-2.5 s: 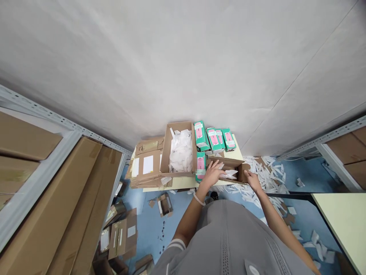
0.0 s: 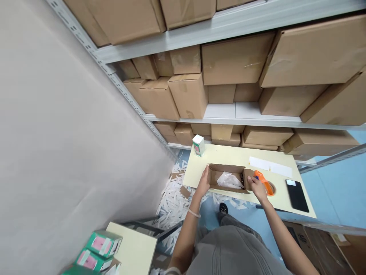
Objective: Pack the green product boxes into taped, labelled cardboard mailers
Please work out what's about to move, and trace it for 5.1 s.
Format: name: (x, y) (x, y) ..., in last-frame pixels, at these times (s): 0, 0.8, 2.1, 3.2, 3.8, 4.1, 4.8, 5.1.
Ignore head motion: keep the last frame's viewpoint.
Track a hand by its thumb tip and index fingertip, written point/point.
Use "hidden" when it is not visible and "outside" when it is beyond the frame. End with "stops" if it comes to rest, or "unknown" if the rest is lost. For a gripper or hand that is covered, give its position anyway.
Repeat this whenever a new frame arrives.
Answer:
small brown cardboard mailer: (228, 179) (231, 168) (228, 171) (228, 171) (228, 171) (228, 171) (229, 176) (228, 175)
green and pink product box: (198, 145) (198, 145) (199, 146) (209, 145) (231, 163) (235, 162) (234, 167) (232, 167)
left hand: (207, 183)/(208, 165) (214, 171)/(214, 155) (191, 150)/(187, 144) (186, 146)/(193, 146) (213, 153)/(215, 156) (219, 154)/(220, 156) (220, 161)/(221, 163) (219, 163)/(216, 161)
right hand: (247, 177)/(245, 183) (249, 169)/(248, 172) (195, 144)/(196, 133) (209, 142)/(213, 133) (236, 162)/(248, 152) (243, 161)/(252, 154) (241, 164)/(248, 158) (242, 166)/(245, 159)

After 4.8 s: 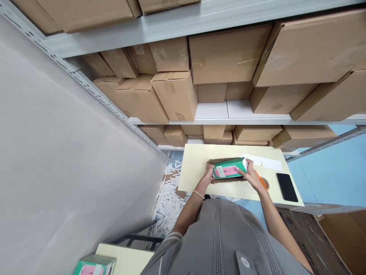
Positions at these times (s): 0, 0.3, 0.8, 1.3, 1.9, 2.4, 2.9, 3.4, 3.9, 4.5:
small brown cardboard mailer: (225, 178) (224, 177) (222, 172) (221, 172) (223, 174) (223, 167) stops
green and pink product box: (229, 169) (227, 168) (224, 164) (221, 164) (223, 167) (222, 169) (221, 169) (221, 169) hidden hidden
left hand: (216, 164)/(216, 166) (214, 167)/(211, 165) (210, 168)/(208, 164) (207, 169)/(205, 165) (211, 172)/(210, 165) (215, 171)/(211, 167) (214, 180)/(207, 166) (218, 177)/(211, 162) (209, 169)/(207, 161) (214, 163)/(213, 151)
right hand: (238, 167)/(243, 160) (238, 168)/(240, 160) (234, 166)/(239, 157) (235, 163)/(234, 156) (235, 169)/(237, 164) (231, 172)/(230, 170) (247, 169)/(248, 161) (232, 174)/(233, 164) (235, 166)/(241, 161) (235, 166)/(233, 165)

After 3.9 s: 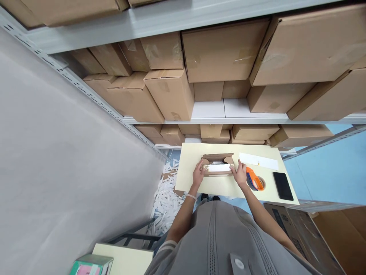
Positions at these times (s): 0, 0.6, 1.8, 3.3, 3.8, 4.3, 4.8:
orange and blue tape dispenser: (255, 180) (255, 180) (254, 176) (225, 163) (224, 163) (224, 163) (214, 162)
left hand: (205, 168)/(204, 161) (210, 163)/(210, 151) (214, 176)/(215, 165) unknown
right hand: (231, 165)/(237, 160) (232, 165)/(230, 164) (255, 179)/(258, 174) (230, 150)/(231, 158) (230, 150)/(230, 158) (229, 151)/(231, 159) (221, 152)/(224, 159)

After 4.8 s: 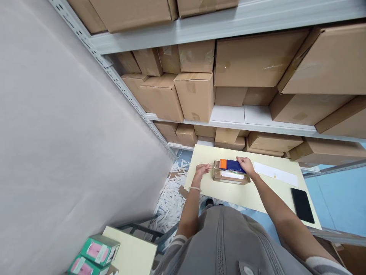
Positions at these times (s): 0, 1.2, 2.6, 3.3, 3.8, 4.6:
orange and blue tape dispenser: (231, 165) (229, 166) (274, 170) (260, 170) (265, 189) (255, 187)
right hand: (236, 157)/(238, 166) (235, 158)/(236, 167) (280, 161)/(284, 169) (259, 160)/(260, 164) (271, 181)/(271, 183) (265, 182)/(263, 187)

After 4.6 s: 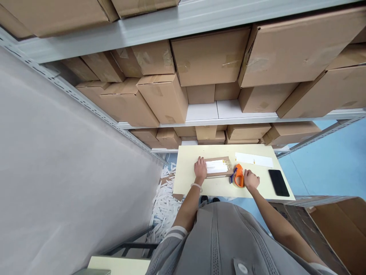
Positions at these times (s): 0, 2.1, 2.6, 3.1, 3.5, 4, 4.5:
white adhesive label: (245, 158) (245, 158) (245, 158) (245, 158) (245, 158) (245, 158) (265, 139)
left hand: (204, 162)/(203, 158) (202, 166)/(197, 162) (199, 166)/(198, 162) (198, 166)/(199, 166) (196, 167)/(194, 165) (231, 155)/(227, 145) (247, 162)/(250, 152)

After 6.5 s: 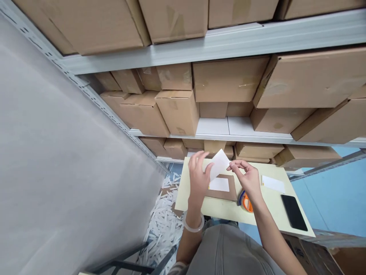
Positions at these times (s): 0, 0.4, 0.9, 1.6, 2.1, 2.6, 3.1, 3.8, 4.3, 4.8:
white adhesive label: (218, 164) (209, 172) (209, 174) (206, 174) (166, 171) (107, 232) outside (120, 222) (187, 166) (231, 158)
white label backing paper: hidden hidden hidden (214, 170) (192, 166) (172, 166) (132, 197) hidden hidden hidden
left hand: (213, 164)/(212, 155) (206, 175)/(214, 170) (208, 178)/(214, 173) (198, 173)/(201, 173) (149, 181)/(153, 181) (70, 269)/(79, 266) outside (101, 244)/(107, 233) (196, 185)/(186, 171) (215, 163)/(213, 154)
right hand: (231, 164)/(230, 167) (213, 173)/(211, 171) (213, 175)/(211, 174) (215, 179)/(213, 180) (210, 170)/(209, 172) (179, 165)/(178, 165) (139, 188)/(135, 185) (136, 226)/(130, 211) (199, 172)/(198, 163) (245, 163)/(241, 157)

